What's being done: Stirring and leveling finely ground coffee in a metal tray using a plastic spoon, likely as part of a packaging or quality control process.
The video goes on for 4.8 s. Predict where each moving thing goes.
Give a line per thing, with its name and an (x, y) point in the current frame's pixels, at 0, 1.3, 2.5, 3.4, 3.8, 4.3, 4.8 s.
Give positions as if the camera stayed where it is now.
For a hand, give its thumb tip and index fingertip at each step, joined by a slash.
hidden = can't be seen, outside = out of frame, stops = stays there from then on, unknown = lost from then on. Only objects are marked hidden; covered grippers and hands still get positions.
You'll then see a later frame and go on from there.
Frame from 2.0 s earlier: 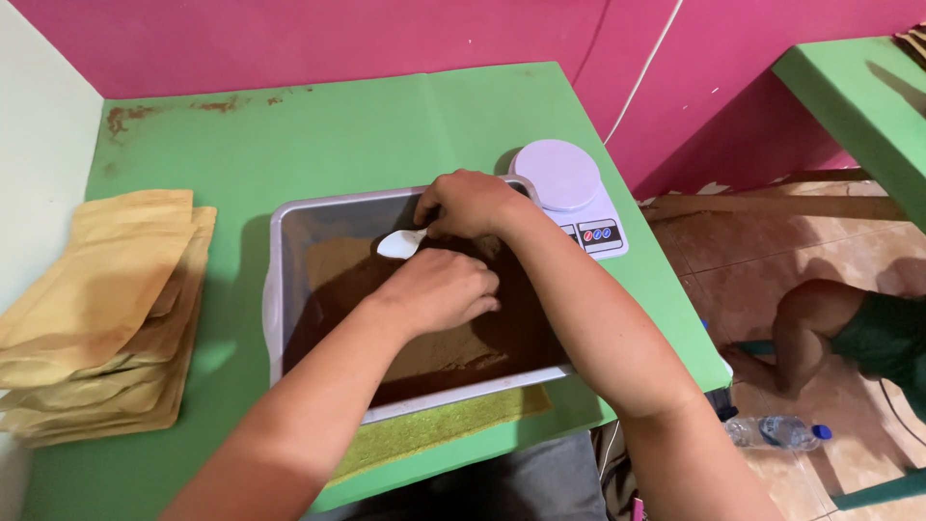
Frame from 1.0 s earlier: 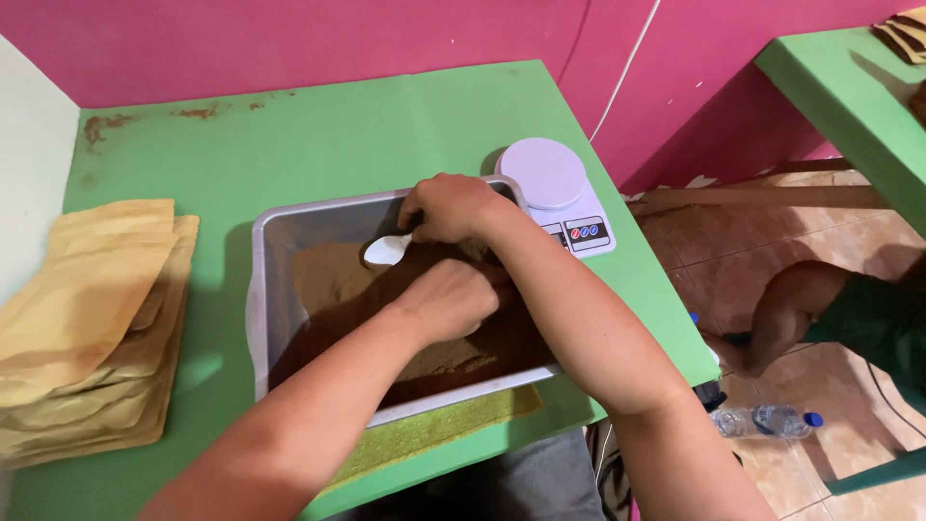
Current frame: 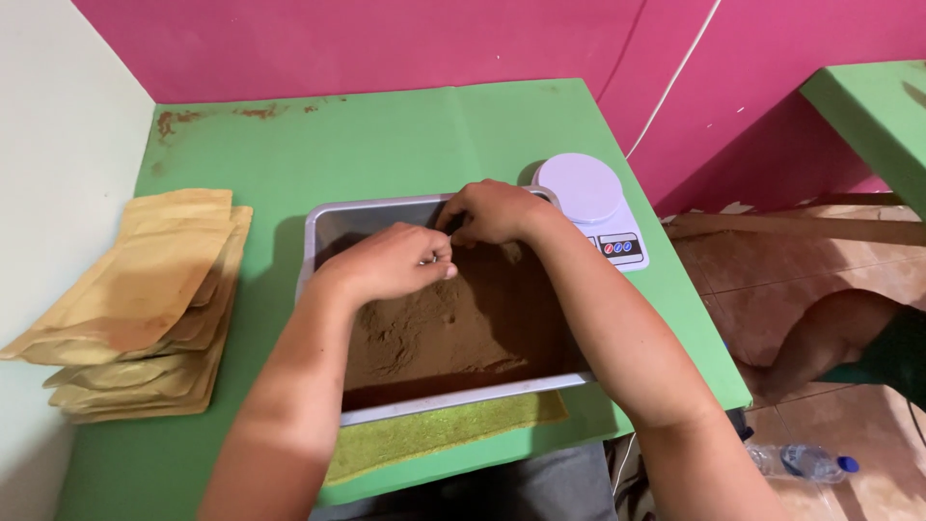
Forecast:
white plastic spoon: hidden (447, 242) (436, 245) (446, 239) (442, 244) (448, 238) (468, 233)
left hand: (445, 266)/(437, 279) (445, 283)/(436, 291) (465, 336)/(476, 331) (446, 275)/(423, 278) (441, 288)/(432, 287) (420, 287)/(414, 277) (410, 269)/(406, 272)
right hand: (453, 240)/(439, 231) (457, 247)/(437, 236) (453, 239)/(435, 232) (451, 248)/(431, 234) (453, 249)/(434, 239) (464, 235)/(452, 228) (487, 229)/(481, 224)

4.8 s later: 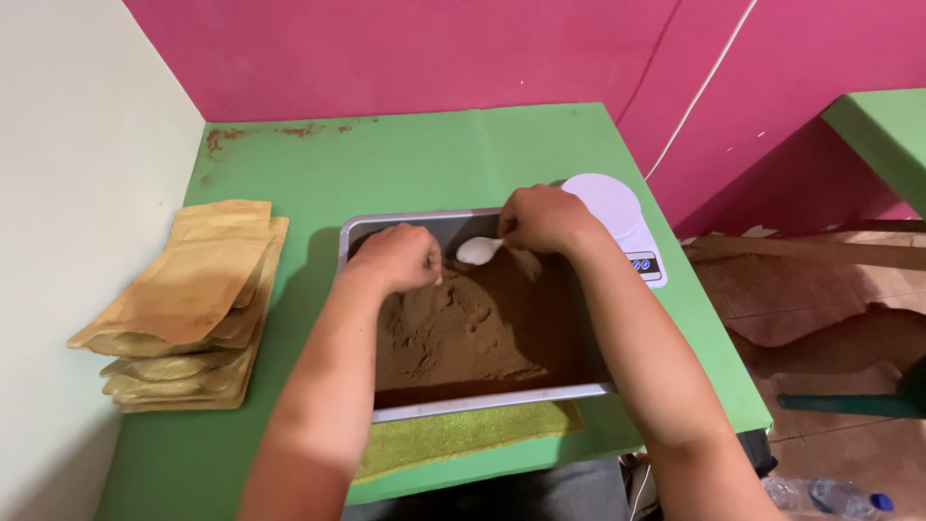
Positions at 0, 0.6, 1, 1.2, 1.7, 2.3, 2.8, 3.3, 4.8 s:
left hand: (433, 278)/(430, 281) (449, 279)/(435, 271) (444, 273)/(438, 278) (452, 265)/(445, 274) (461, 268)/(460, 268) (464, 274)/(472, 278) (473, 293)/(475, 286) (492, 292)/(501, 287) (487, 267)/(465, 290)

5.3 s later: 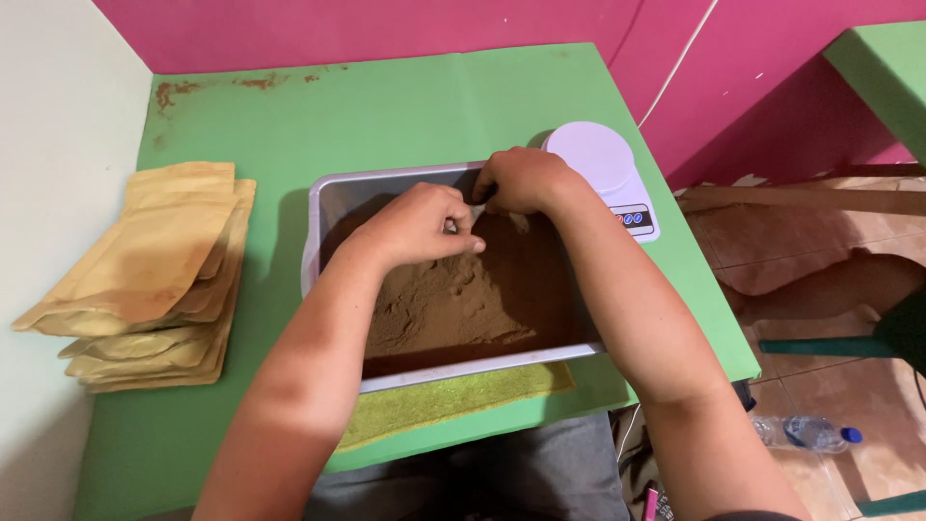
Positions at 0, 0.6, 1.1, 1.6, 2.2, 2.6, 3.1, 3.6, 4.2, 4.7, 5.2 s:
white plastic spoon: (476, 211) (474, 215) (479, 212) (462, 209) (456, 212) (453, 211) (452, 209) (449, 206) (520, 205) (474, 221) (403, 244)
left hand: (474, 243)/(457, 246) (454, 235)/(446, 232) (461, 213)/(455, 226) (448, 273)/(455, 274) (444, 281)/(442, 287) (440, 244)/(442, 257) (443, 233)/(457, 219) (446, 240)/(454, 234) (378, 241)/(387, 250) (293, 277)/(340, 222) (304, 277)/(342, 219)
right hand: (490, 211)/(479, 203) (488, 210)/(477, 201) (479, 207)/(475, 202) (469, 195)/(473, 190) (469, 197)/(467, 193) (471, 195)/(469, 193) (470, 197)/(467, 193) (468, 196)/(466, 192) (541, 198)/(543, 196) (464, 225)/(468, 216) (388, 238)/(399, 242)

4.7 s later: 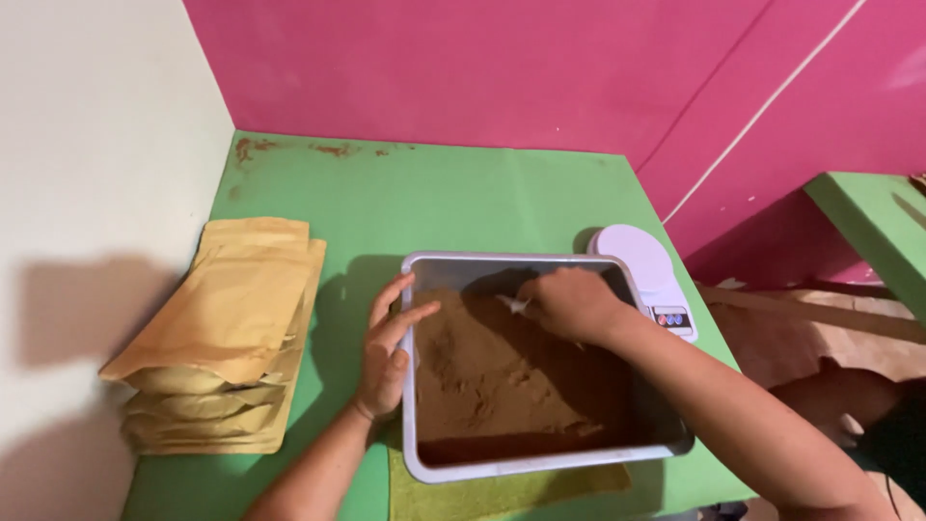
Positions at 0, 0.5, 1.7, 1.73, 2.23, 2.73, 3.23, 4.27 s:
white plastic spoon: (517, 305) (452, 322) (465, 372) (452, 373) (456, 385) (497, 347) stops
right hand: (527, 313)/(529, 304) (462, 320)/(471, 324) (489, 352)/(502, 346) (481, 364)/(492, 358) (483, 366)/(486, 364) (379, 366)/(382, 364) (346, 334)/(353, 315) (538, 332)/(545, 314)

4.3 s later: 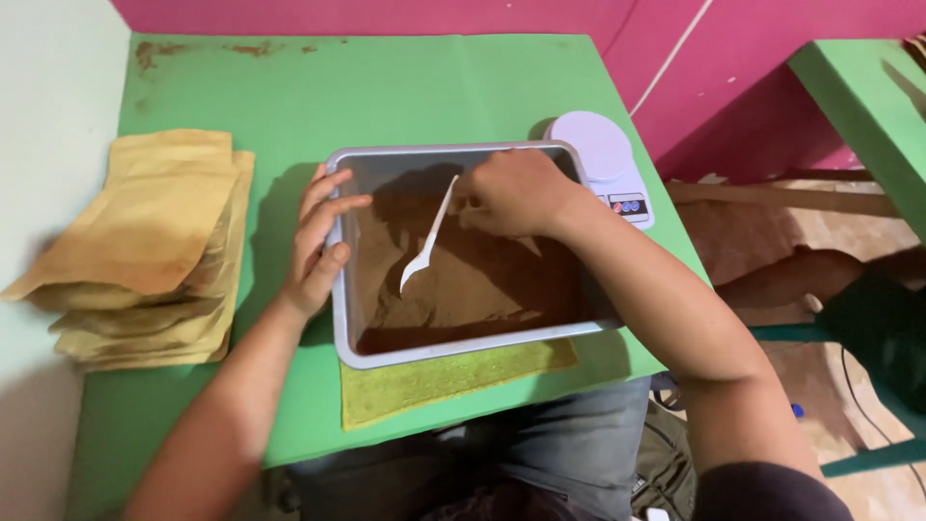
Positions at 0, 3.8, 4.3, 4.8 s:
right hand: (459, 220)/(467, 203) (464, 195)/(457, 172) (467, 195)/(460, 172) (463, 204)/(457, 178)

